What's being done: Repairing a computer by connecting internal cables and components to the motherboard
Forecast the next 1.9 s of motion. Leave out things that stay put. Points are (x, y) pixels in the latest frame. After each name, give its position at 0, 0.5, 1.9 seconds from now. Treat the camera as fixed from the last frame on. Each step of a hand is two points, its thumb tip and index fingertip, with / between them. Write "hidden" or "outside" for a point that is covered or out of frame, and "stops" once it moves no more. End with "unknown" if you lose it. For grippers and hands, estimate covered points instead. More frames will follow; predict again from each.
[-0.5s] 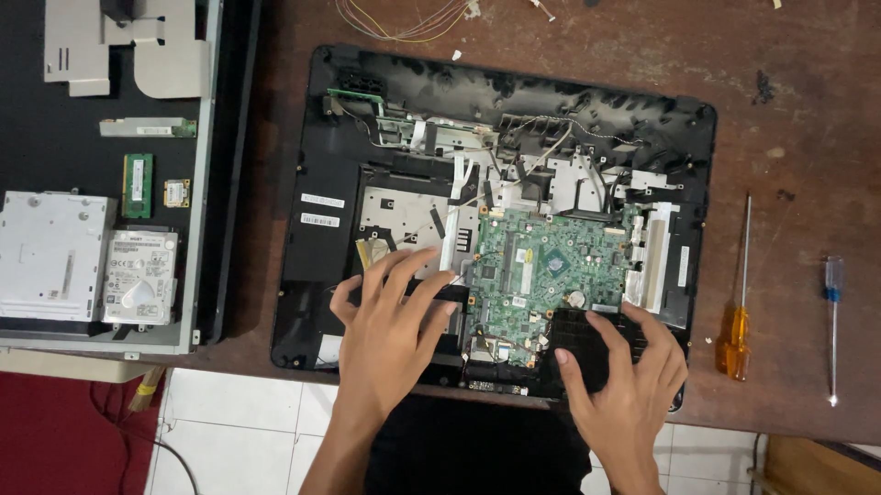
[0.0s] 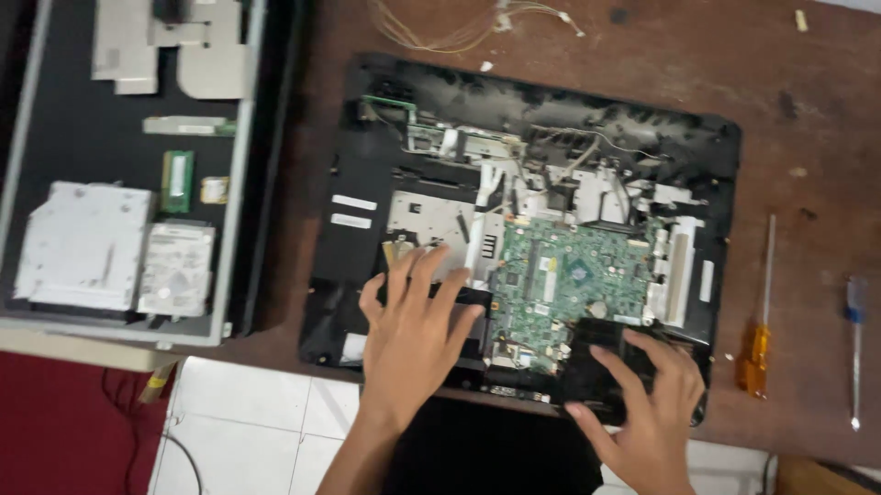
small Wi-Fi card with white label: (213, 190) (213, 190) (287, 198)
right hand: (574, 394)/(596, 348) (541, 373)/(539, 325) (303, 216)/(292, 180)

